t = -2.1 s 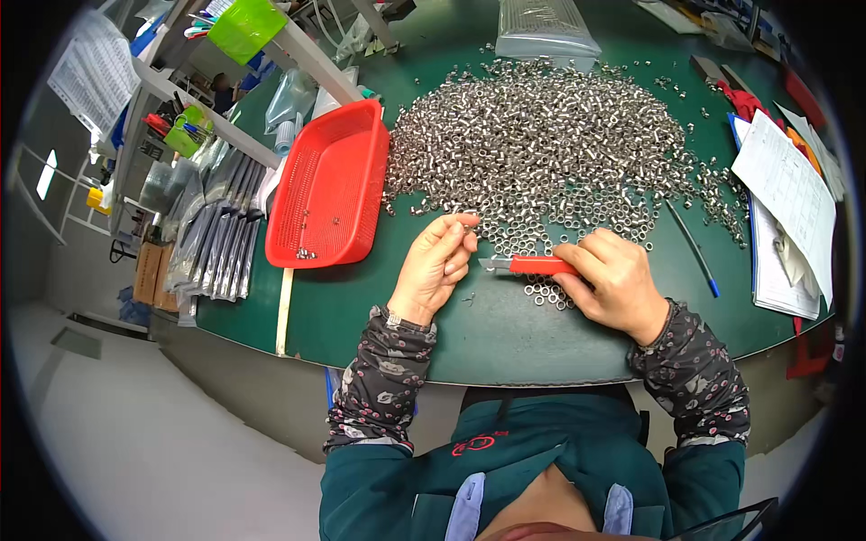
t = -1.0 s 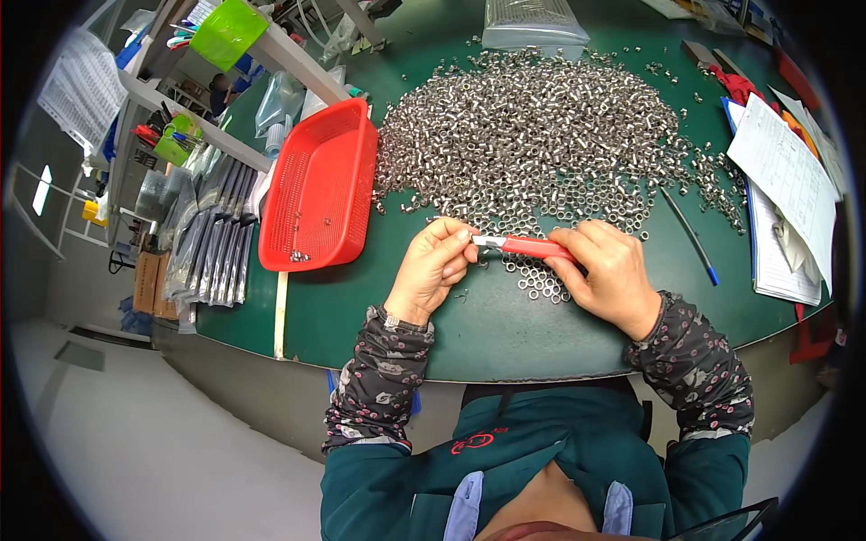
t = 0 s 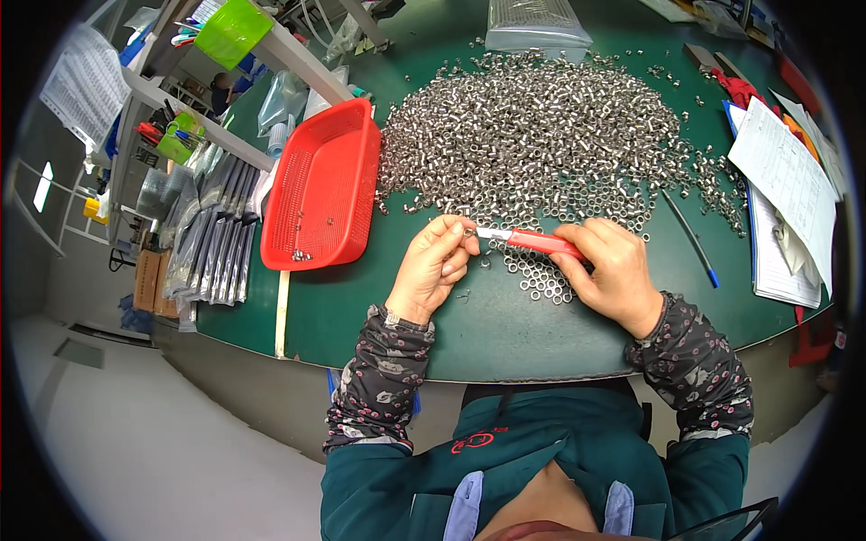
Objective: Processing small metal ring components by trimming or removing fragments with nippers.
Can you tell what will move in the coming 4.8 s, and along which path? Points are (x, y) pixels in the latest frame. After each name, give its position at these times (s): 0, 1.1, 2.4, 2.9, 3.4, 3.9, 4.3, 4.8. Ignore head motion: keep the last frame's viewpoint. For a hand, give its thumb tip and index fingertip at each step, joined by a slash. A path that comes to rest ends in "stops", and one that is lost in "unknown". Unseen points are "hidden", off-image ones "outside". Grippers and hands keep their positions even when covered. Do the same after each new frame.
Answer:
red utility knife: (533, 241) (537, 240) (534, 247) (537, 246) (536, 244) (535, 251) (547, 230) (536, 244)
left hand: (455, 225)/(468, 225) (465, 232)/(471, 221) (475, 244)/(474, 232) (471, 241)/(469, 226) (471, 239)/(468, 227) (472, 245)/(472, 230) (465, 235)/(459, 222) (458, 226)/(463, 218)
right hand: (558, 257)/(562, 237) (557, 254)/(564, 238) (556, 260)/(563, 246) (558, 260)/(562, 246) (557, 255)/(561, 243) (553, 265)/(555, 255) (566, 251)/(575, 235) (558, 260)/(563, 243)

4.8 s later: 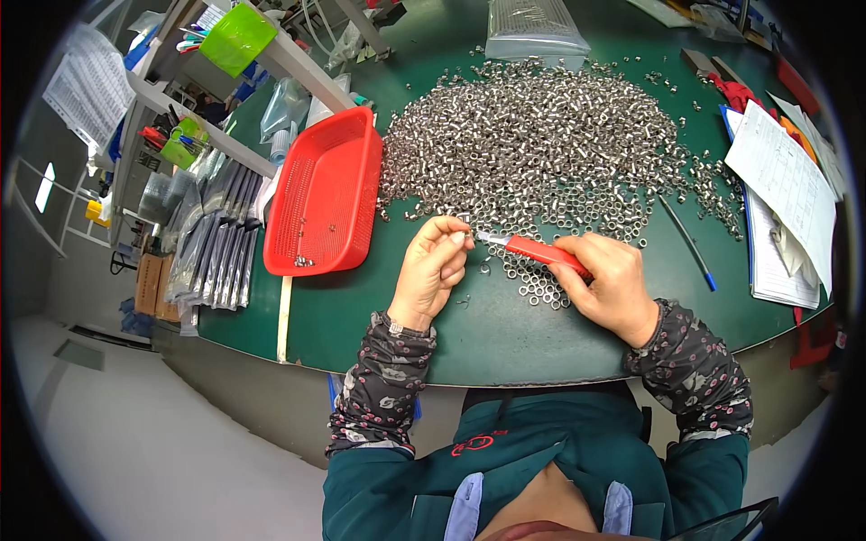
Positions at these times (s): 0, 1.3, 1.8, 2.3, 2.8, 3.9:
red utility knife: (534, 250) (543, 236) (531, 255) (530, 257) (545, 225) (556, 217)
left hand: (458, 233)/(463, 225) (442, 222)/(460, 246) (453, 224)/(465, 253) (462, 228)/(469, 255) (457, 229)/(464, 254) (448, 271)/(439, 267)
right hand: (556, 266)/(561, 249) (563, 253)/(568, 239) (551, 269)/(556, 252) (548, 268)/(552, 257) (562, 250)/(572, 231) (578, 235)/(583, 221)

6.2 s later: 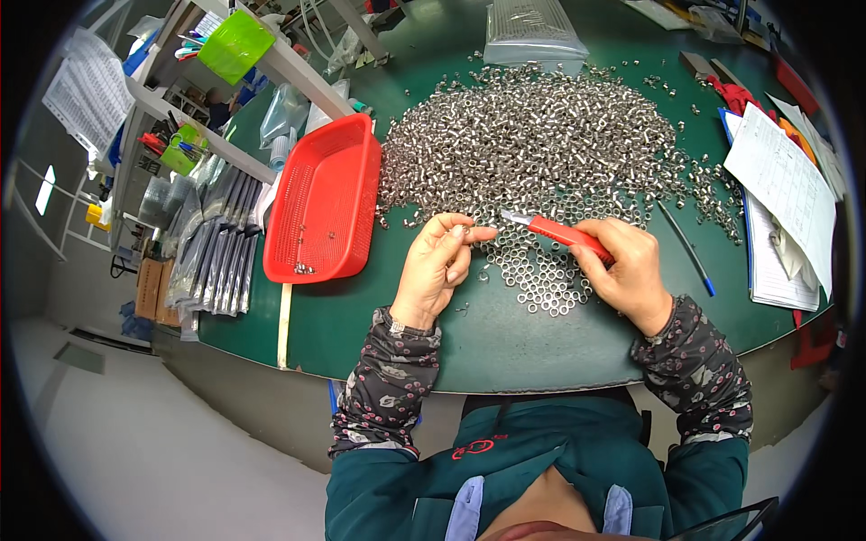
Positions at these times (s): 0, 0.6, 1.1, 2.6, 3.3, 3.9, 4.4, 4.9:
red utility knife: hidden (555, 232) (553, 230) (536, 250) (555, 221) (547, 236) stops
small metal ring: (464, 229) (457, 228) (454, 226) (467, 234) (466, 234) (464, 232) (487, 258) (466, 242)
left hand: (457, 227)/(468, 223) (447, 224)/(463, 224) (443, 222)/(458, 228) (456, 225)/(469, 241) (455, 225)/(471, 243) (452, 223)/(470, 243) (485, 264)/(477, 257) (460, 246)/(461, 238)

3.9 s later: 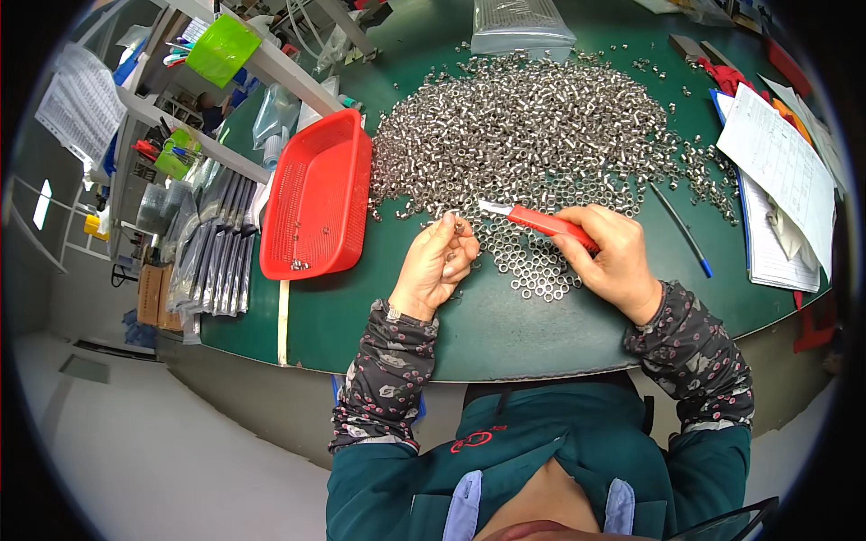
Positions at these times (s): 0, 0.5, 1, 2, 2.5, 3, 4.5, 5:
red utility knife: (537, 220) (537, 222) (537, 223) (523, 245) stops
small metal ring: (455, 220) (481, 245) (457, 230) stops
left hand: (443, 212)/(462, 232) (478, 252)/(470, 245) (451, 234)/(452, 227) (451, 230)/(458, 223) (456, 229)/(463, 222) (457, 227)/(465, 224) (453, 221)/(465, 227) (453, 219)/(465, 236)

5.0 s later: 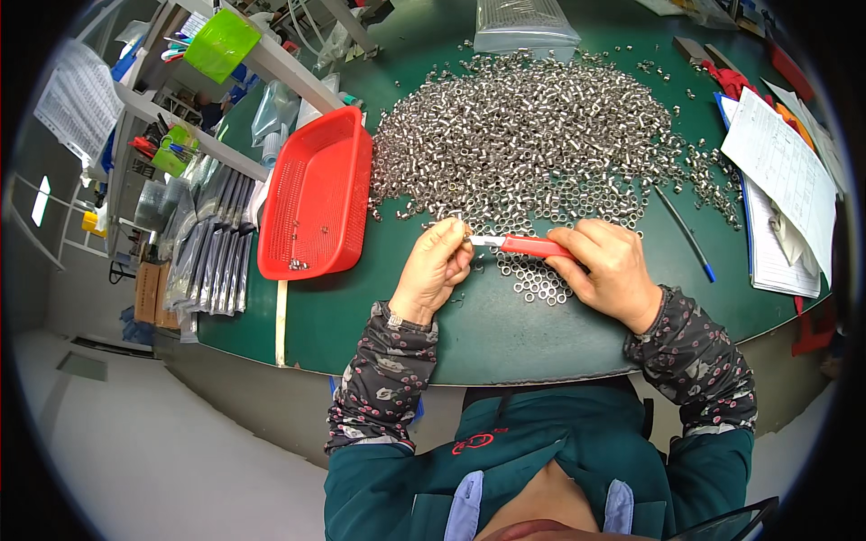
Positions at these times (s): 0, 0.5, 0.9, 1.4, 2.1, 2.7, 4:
small metal ring: (465, 233) (466, 237) (467, 244) (468, 249) (482, 255) (479, 246) (474, 237)
left hand: (455, 221)/(467, 238) (454, 216)/(466, 246) (459, 223)/(462, 252) (468, 229)/(462, 258) (484, 242)/(466, 270) (473, 233)/(473, 261) (462, 234)/(471, 229)
right hand: (554, 261)/(556, 238) (548, 264)/(553, 247) (552, 263)/(552, 246) (553, 262)/(556, 240) (567, 256)/(567, 233) (571, 249)/(568, 228) (556, 250)/(561, 233)

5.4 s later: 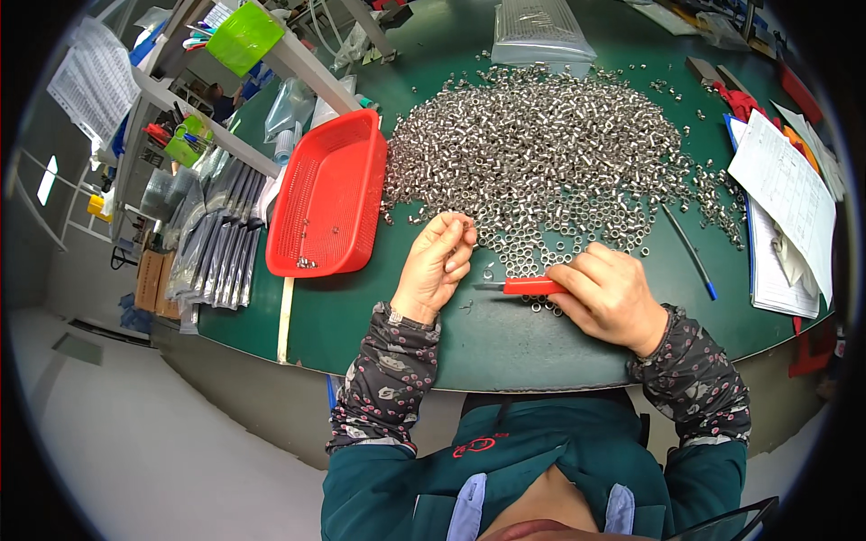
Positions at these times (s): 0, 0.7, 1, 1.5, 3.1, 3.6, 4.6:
red utility knife: (530, 285) (540, 257) (545, 242) (549, 239) hidden (539, 256) (553, 235)
small metal ring: (464, 225) (483, 239) (482, 241) (476, 234) stops
left hand: (451, 221)/(465, 223) (469, 233)/(480, 242) (469, 233)/(478, 242) (465, 230)/(476, 226) (462, 228)/(472, 226) (469, 233)/(478, 234) (466, 231)/(484, 224)
right hand: (557, 298)/(558, 279) (559, 271)/(565, 257) (565, 265)/(573, 248) (570, 258)/(578, 242) unknown

